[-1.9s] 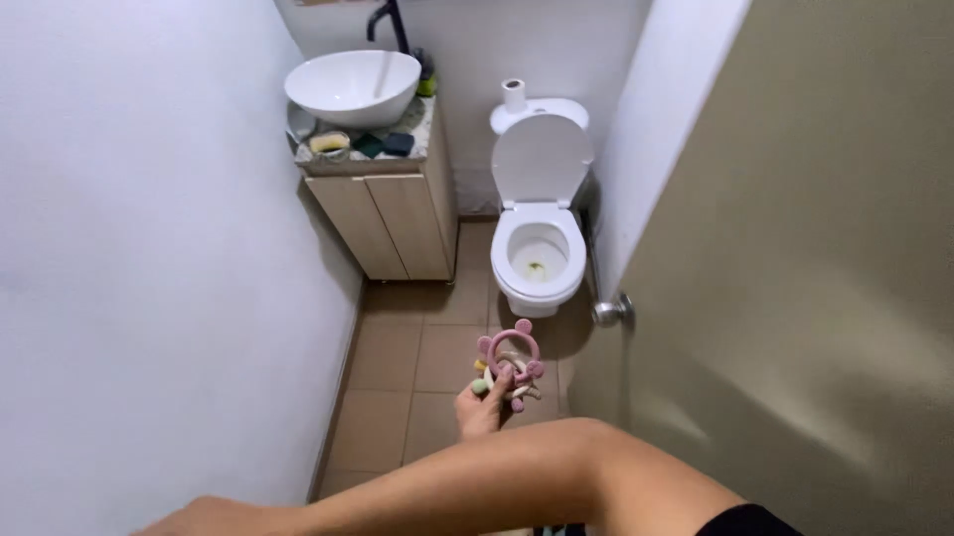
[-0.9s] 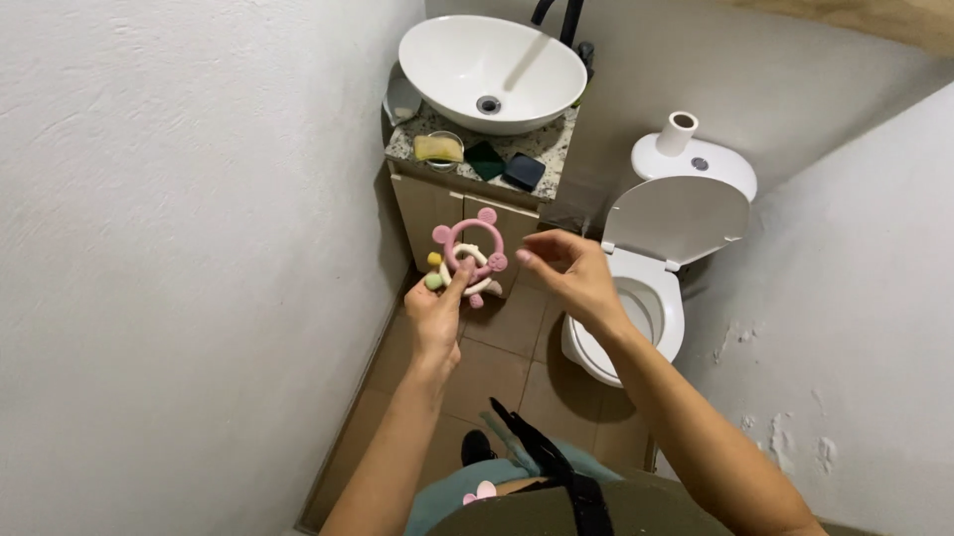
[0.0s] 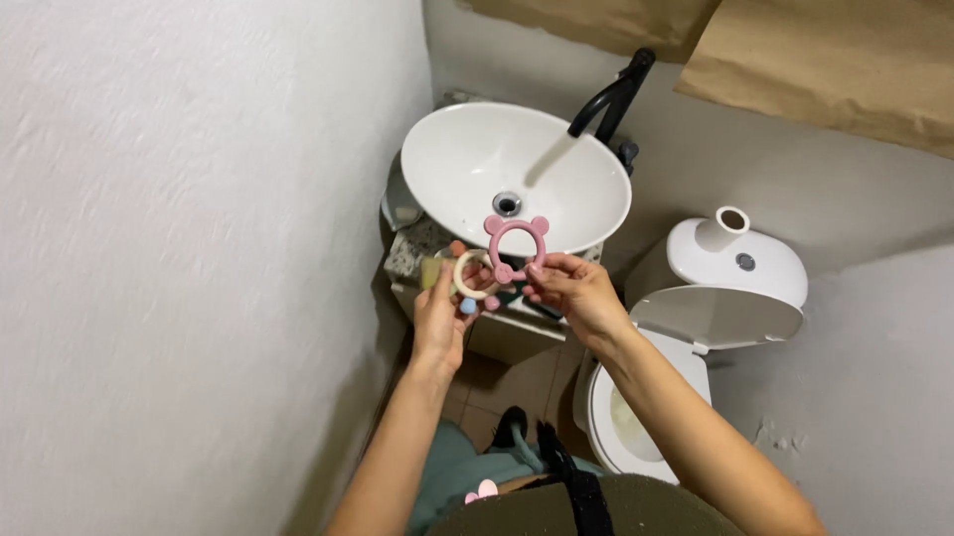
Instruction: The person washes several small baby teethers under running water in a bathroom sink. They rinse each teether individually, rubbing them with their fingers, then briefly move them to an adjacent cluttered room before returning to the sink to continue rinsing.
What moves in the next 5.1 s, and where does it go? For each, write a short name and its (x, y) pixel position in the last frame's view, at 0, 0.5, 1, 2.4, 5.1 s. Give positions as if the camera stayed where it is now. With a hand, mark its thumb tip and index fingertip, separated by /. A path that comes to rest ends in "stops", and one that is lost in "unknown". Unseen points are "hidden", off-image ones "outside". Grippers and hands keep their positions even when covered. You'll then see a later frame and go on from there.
pink bear-shaped teether ring: (516, 247) (538, 222) (691, 417) outside hidden
cream teether ring with colorful beads: (473, 277) (500, 216) (676, 377) outside hidden
left hand: (443, 265)/(473, 266) (485, 196)/(510, 216) (690, 400)/(684, 405) outside unknown
right hand: (536, 270)/(528, 267) (550, 248)/(548, 243) (732, 454)/(751, 437) unknown

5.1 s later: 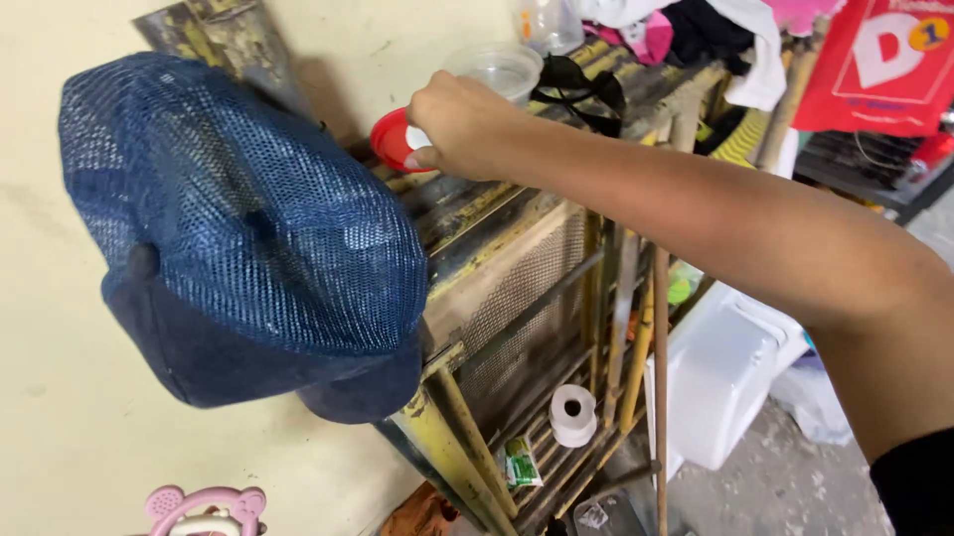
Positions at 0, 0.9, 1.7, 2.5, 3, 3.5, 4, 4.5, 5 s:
white soap bar: (419, 144) (420, 73) (373, 370) outside hidden hidden hidden hidden hidden
right hand: (416, 161)/(435, 129) (441, 49)/(430, 31) (333, 364)/(312, 357) outside unknown

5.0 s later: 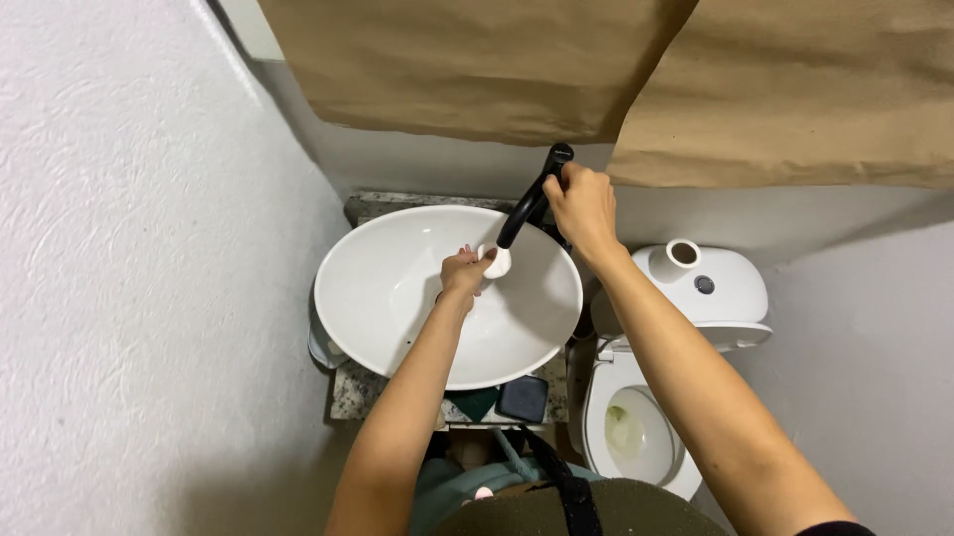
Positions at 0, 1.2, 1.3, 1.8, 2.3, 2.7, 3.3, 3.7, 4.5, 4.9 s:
pink bear-shaped teether ring: hidden hidden hidden (491, 290) (488, 287) (487, 295) (470, 312) (451, 305) (473, 323) (474, 338)
cream teether ring with colorful beads: hidden hidden hidden (482, 295) (476, 278) (474, 286) (465, 320) (465, 326) (465, 342) (464, 345)
white soap bar: (495, 261) (496, 269) (494, 266) (500, 263) (498, 266) (495, 272) (486, 290) (476, 288) (440, 319) (443, 317)
left hand: (495, 252)/(488, 266) (498, 260)/(490, 274) (500, 262)/(489, 272) (500, 265)/(492, 260) (505, 264)/(493, 262) (500, 269)/(489, 269) (466, 269)/(474, 281) (467, 289)/(460, 318) (429, 305)/(458, 312) (437, 306)/(460, 312)
right hand: (551, 177)/(563, 193) (506, 254)/(500, 271) (504, 260)/(501, 269) (507, 270)/(505, 266) (559, 178)/(554, 210) (542, 195)/(541, 219) (480, 284)/(486, 291) (474, 280)/(475, 285) (473, 297)/(465, 283) (478, 309)/(476, 303)

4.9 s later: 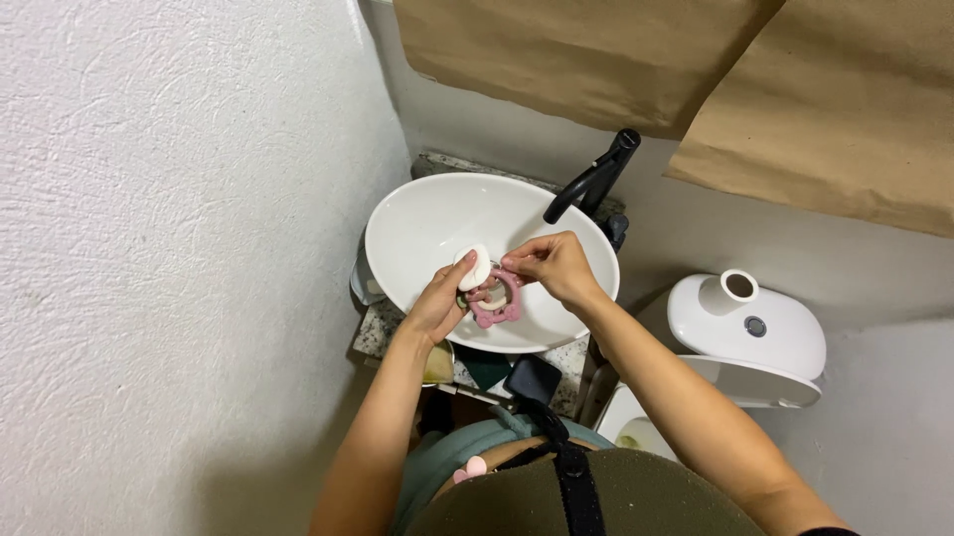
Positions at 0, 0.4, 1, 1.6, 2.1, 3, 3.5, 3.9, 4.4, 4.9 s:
pink bear-shaped teether ring: (496, 295) (494, 285) (504, 276) (500, 276) (496, 276) (504, 266) (498, 245) (506, 250) (497, 230) (472, 224)
cream teether ring with colorful beads: (486, 299) (482, 294) (488, 296) hidden hidden (480, 292) (493, 283) (503, 275) (494, 238) (484, 244)
white soap bar: (473, 268) (470, 263) (482, 263) (501, 268) (512, 278) (490, 265) (480, 240) (495, 259) (472, 225) (501, 234)
left hand: (470, 255)/(489, 269) (462, 249)/(485, 266) (477, 253)/(496, 261) (488, 253)/(501, 270) (507, 267)/(511, 281) (482, 255)/(498, 257) (470, 231)/(486, 230) (480, 247)/(500, 247) (461, 215)/(480, 214) (492, 237)/(488, 255)
right hand: (506, 266)/(506, 261) (511, 271)/(503, 278) (508, 266)/(501, 272) (494, 260)/(496, 258) (512, 254)/(516, 263) (511, 264)/(515, 262) (505, 262)/(496, 259) (528, 246)/(519, 254) (511, 246)/(502, 251) (504, 232)/(503, 234)

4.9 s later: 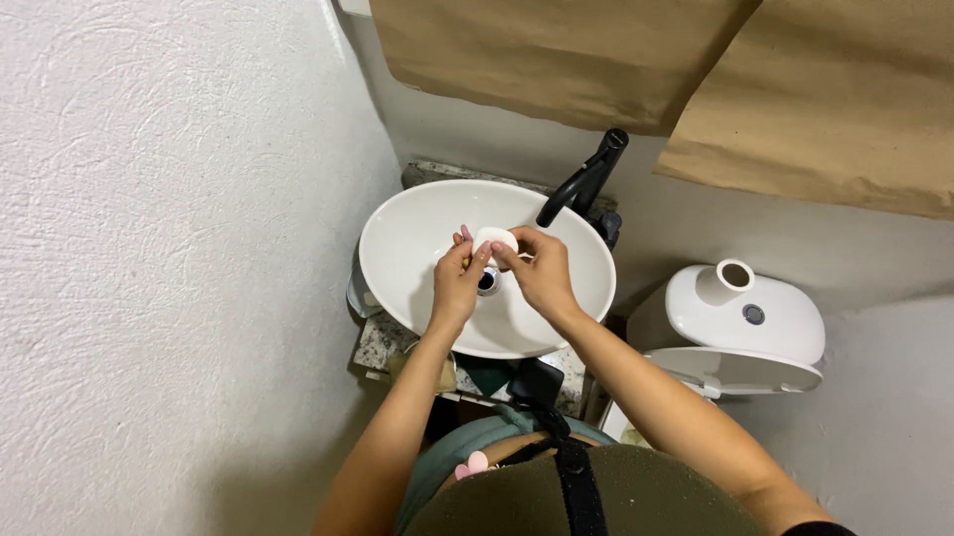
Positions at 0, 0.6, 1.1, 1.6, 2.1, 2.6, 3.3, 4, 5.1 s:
pink bear-shaped teether ring: (465, 235) (468, 242) (476, 242) (492, 240) (501, 245) (493, 254) (485, 286) (478, 301) (493, 311)
cream teether ring with colorful beads: (478, 255) (465, 265) (469, 263) (489, 259) (486, 269) (486, 254) (498, 270) (528, 238) (503, 252)
white soap bar: (495, 244) (501, 250) (494, 260) (473, 223) (479, 250) (467, 246) (461, 280) (460, 278) (487, 275)
left hand: (486, 248)/(483, 265) (501, 253)/(486, 275) (499, 259)/(492, 276) (463, 220)/(490, 225) (476, 248)/(486, 249) (463, 244)/(478, 241) (454, 274)/(474, 261) (452, 273)/(479, 269) (483, 273)/(499, 279)
right hand: (498, 242)/(497, 244) (496, 254)/(513, 238) (496, 258)/(499, 244) (511, 234)/(497, 252) (508, 232)/(511, 245) (491, 270)/(489, 251) (516, 248)/(503, 258) (549, 206)/(539, 235) (519, 238)/(504, 255)

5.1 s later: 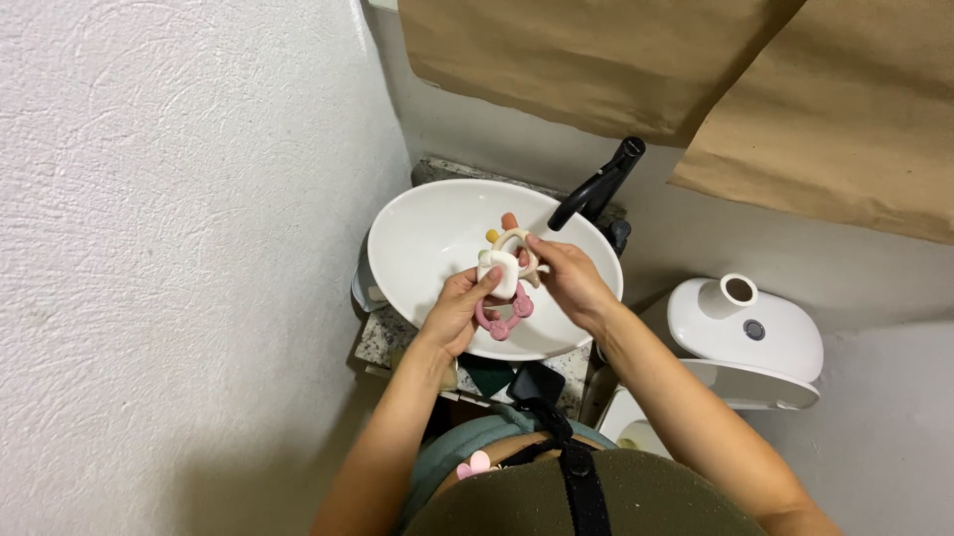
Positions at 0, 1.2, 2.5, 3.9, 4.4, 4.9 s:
pink bear-shaped teether ring: (502, 308) (502, 314) (502, 324) (483, 311) (502, 314) (491, 319)
cream teether ring with colorful beads: (516, 250) (510, 255) (534, 274) (519, 265) (517, 247) (520, 259)
left hand: (495, 270)/(509, 277) (501, 272)/(512, 283) (507, 281)/(522, 286) (481, 249)/(503, 260) (501, 255)/(517, 262) (487, 255)/(511, 273)
right hand: (533, 237)/(517, 253) (541, 245)/(540, 240) (551, 250)/(545, 246) (544, 254)/(536, 255) (531, 246)/(525, 235) (539, 240)/(537, 228)

